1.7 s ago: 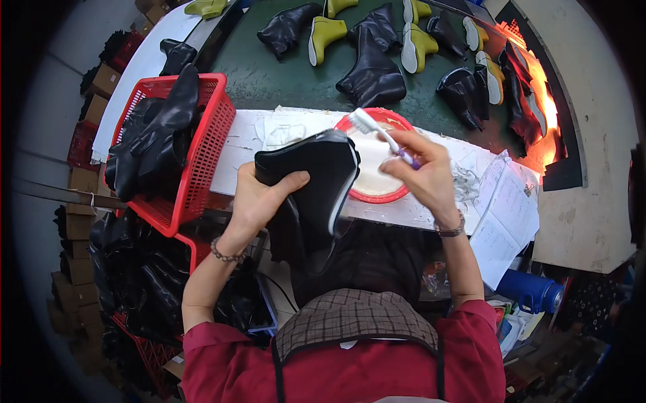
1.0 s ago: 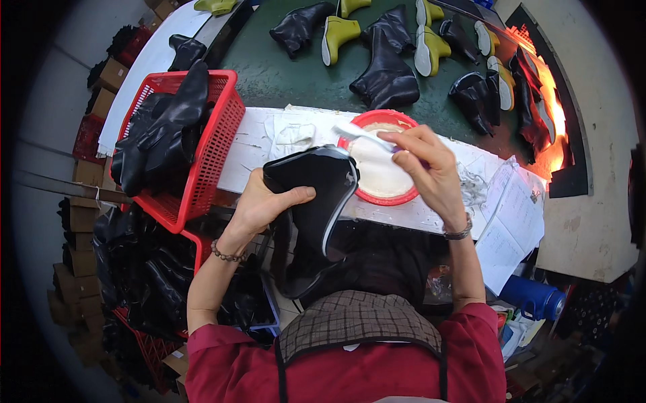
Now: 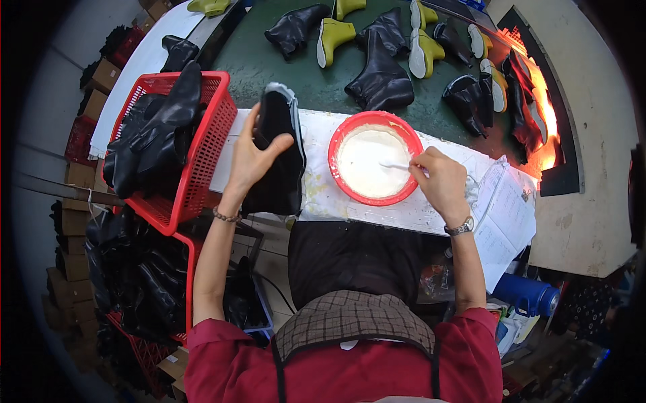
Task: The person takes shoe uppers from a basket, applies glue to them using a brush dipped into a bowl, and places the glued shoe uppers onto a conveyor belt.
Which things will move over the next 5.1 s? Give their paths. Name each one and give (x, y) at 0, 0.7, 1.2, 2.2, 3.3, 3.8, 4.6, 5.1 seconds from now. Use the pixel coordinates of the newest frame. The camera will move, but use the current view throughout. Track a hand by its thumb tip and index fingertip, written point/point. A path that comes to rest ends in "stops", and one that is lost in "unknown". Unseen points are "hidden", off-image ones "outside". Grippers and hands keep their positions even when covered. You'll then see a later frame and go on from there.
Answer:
white and purple toothbrush: (404, 167) (423, 174) (395, 157) (396, 148) (405, 165) (378, 156) (392, 154) (363, 139)
black leather boot upper: (277, 156) (269, 151) (298, 134) (333, 119) (284, 165) (298, 184) (335, 196) (356, 216)
left hand: (291, 138)/(261, 105) (246, 198)/(254, 151) (265, 202)/(270, 147) (305, 178)/(292, 125) (239, 189)/(246, 166) (244, 187)/(248, 161) (277, 211)/(298, 182) (302, 226)/(323, 204)
right hand: (414, 166)/(417, 165) (431, 180)/(432, 175) (404, 166)/(407, 151) (407, 160)/(411, 145) (417, 167)/(421, 166) (399, 161)/(399, 149) (407, 157)/(407, 146) (385, 140)/(381, 124)

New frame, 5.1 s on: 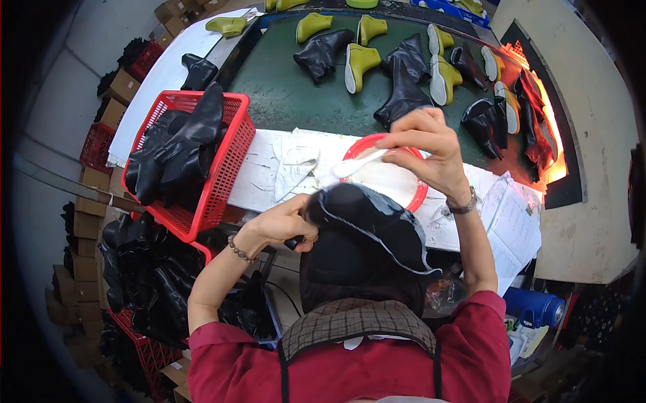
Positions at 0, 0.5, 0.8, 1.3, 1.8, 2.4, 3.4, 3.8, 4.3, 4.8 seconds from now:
white and purple toothbrush: (369, 159) (392, 165) (427, 162) (454, 156) (458, 155) (370, 115) (411, 184) (407, 185) (350, 178) (336, 198)
black leather boot upper: (363, 230) (356, 211) (329, 186) (299, 83) (300, 96) stops
black leather boot upper: (192, 136) (192, 136) (192, 136) (192, 136) (194, 141) (298, 218) (335, 233) (335, 205) (324, 134) (330, 131)
left hand: (313, 238)/(333, 219) (298, 224)/(319, 205) (282, 211)/(296, 181) (296, 111)/(286, 96) (206, 131)/(187, 119) (331, 200)/(342, 211) (349, 222)/(351, 211) (335, 185)/(336, 176) (303, 113)/(299, 107) (342, 198)/(300, 128)
right hand: (389, 160)/(385, 146) (405, 166)/(405, 152) (430, 171)/(432, 159) (453, 174)/(451, 164) (457, 167)/(449, 161) (347, 175)/(340, 118) (423, 185)/(424, 176) (414, 192)/(417, 182) (324, 221)/(333, 179) (328, 203)/(331, 181)

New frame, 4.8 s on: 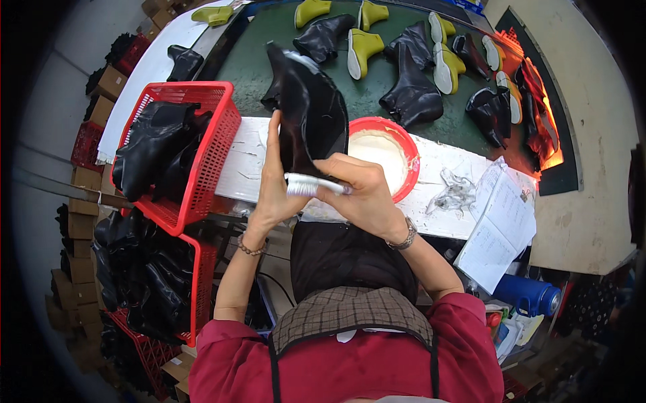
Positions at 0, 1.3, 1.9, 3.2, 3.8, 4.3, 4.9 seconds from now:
white and purple toothbrush: (319, 185) (415, 155) (391, 182) (379, 138) (400, 167) (387, 143) (372, 141)
black leather boot upper: (311, 116) (348, 129) (331, 109) (315, 185) (293, 175) (326, 188) (345, 200)
left hand: (327, 185)/(281, 114) (330, 170)/(301, 116) (312, 146)/(291, 110) (227, 166)/(251, 162) (245, 209)/(251, 185) (267, 221)/(278, 206) (286, 228)/(309, 201)
right hand: (312, 191)/(313, 167) (424, 165)/(428, 152) (401, 191)/(398, 181) (397, 146)/(391, 134) (405, 166)/(406, 163) (403, 149)/(401, 138) (389, 146)/(384, 133)

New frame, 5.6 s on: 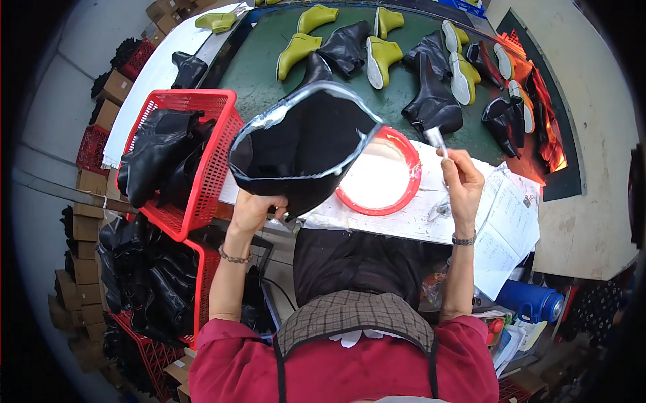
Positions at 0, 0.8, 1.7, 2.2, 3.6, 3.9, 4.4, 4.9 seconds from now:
white and purple toothbrush: (442, 148) (429, 164) (440, 169) (433, 160) (479, 169) (503, 180) (471, 172) (473, 172)
black leather boot upper: (316, 71) (316, 71) (316, 71) (322, 77) (312, 95) stops
black leather boot upper: (301, 149) (266, 93) (261, 48) (282, 42) stops
black leather boot upper: (156, 149) (156, 149) (156, 149) (156, 149) (152, 156) (141, 159) (146, 154) (142, 172)
left hand: (280, 202)/(281, 194) (262, 136)/(279, 120) (255, 60)/(257, 60) (306, 125)/(322, 94) (170, 140)/(178, 142) (156, 137)/(162, 138) (156, 141)/(165, 138) (162, 110)/(151, 126)
right hand: (438, 165)/(440, 152) (421, 192)/(428, 160) (428, 185)/(426, 174) (420, 172)/(417, 165) (475, 181)/(482, 178) (490, 183)/(495, 186) (459, 179)/(457, 186) (463, 177)/(459, 177)

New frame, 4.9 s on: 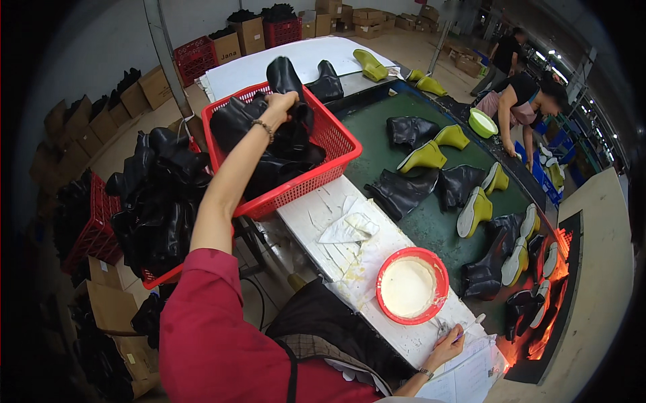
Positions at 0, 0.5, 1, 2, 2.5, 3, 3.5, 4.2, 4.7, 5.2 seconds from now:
white and purple toothbrush: (467, 328) (467, 331) (473, 340) (409, 278) (425, 295) (425, 291) (408, 300) (426, 297) (435, 311) (420, 293)
black leather boot upper: (237, 123) (258, 117) (260, 107) (341, 322) (342, 274) (349, 302) (369, 258) (345, 225) (358, 205) (381, 252)
black leather boot upper: (289, 93) (310, 109) stops
left hand: (296, 99)/(274, 99) (244, 115)/(226, 94) (209, 105)/(216, 94) (338, 331)/(353, 317) (358, 272)/(360, 265) (372, 298)/(381, 291) (385, 248)/(389, 242) (314, 247)/(348, 206) (322, 216)/(345, 199) (358, 267)/(368, 240)
right hand: (458, 328)/(455, 326) (457, 330)/(455, 326) (462, 336)/(460, 336) (391, 299)/(403, 286) (429, 305)/(432, 301) (433, 301)/(439, 292) (411, 307)/(420, 301) (433, 309)/(441, 302) (439, 318)/(441, 315) (423, 300)/(425, 299)

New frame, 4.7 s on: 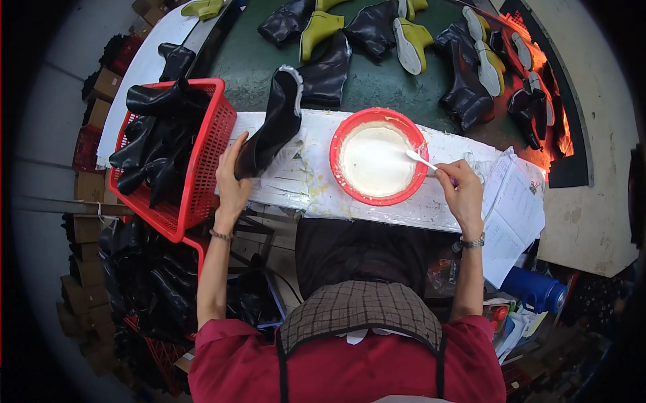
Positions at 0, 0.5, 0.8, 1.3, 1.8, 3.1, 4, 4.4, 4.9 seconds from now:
white and purple toothbrush: (429, 165) (391, 163) (404, 138) (372, 187) (401, 161) (388, 130) (398, 155) (421, 150) (451, 147)
black leather boot upper: (273, 126) (326, 149) (334, 144) (330, 115) (285, 136) (338, 184) (294, 146) (308, 152) (333, 167)
left hand: (247, 168)/(248, 136) (304, 188)/(286, 157) (309, 183)/(292, 152) (311, 147)/(291, 116) (233, 170)/(232, 168) (270, 203)/(278, 176) (254, 193)/(256, 170) (263, 196)/(263, 175) (265, 199)/(270, 179)
right hand: (438, 170)/(438, 164) (401, 168)/(402, 164) (412, 146)/(416, 138) (389, 194)/(395, 182) (412, 160)/(415, 155) (407, 136)/(401, 123) (413, 161)/(413, 156) (431, 160)/(433, 152) (453, 151)/(457, 142)

